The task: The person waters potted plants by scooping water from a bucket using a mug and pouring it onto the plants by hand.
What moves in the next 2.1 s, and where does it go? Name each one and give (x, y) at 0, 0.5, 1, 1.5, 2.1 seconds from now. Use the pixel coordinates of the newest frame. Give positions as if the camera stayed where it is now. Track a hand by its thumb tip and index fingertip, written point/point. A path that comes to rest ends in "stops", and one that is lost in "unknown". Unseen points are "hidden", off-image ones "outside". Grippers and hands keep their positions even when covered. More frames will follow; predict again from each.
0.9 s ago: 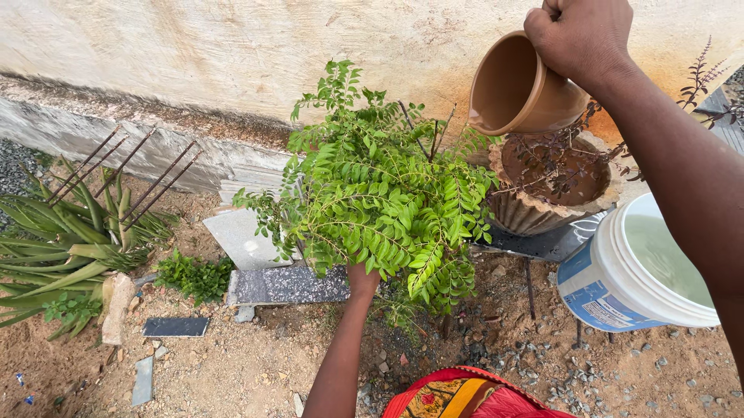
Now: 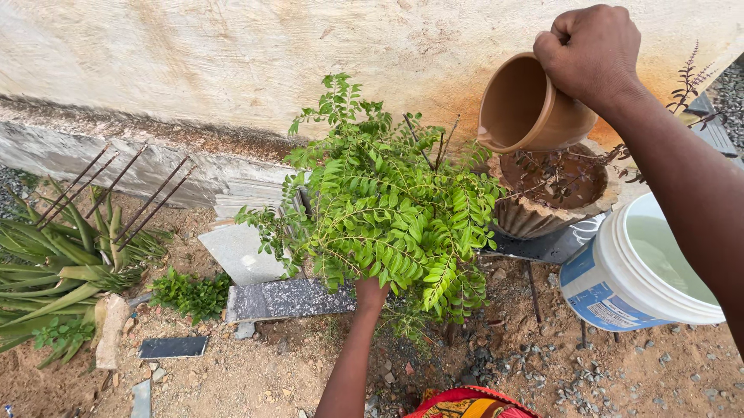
brown plastic mug: (535, 106) (535, 120) (540, 123) (544, 125) (547, 126)
left hand: (388, 276)/(385, 268) (388, 282)/(381, 282) (391, 277)/(388, 271) (386, 282)/(384, 283) (384, 277)/(383, 286)
right hand: (557, 42)/(564, 60) (553, 54)/(560, 70) (558, 58)/(564, 71) (562, 60)/(565, 74) (563, 61)/(569, 76)

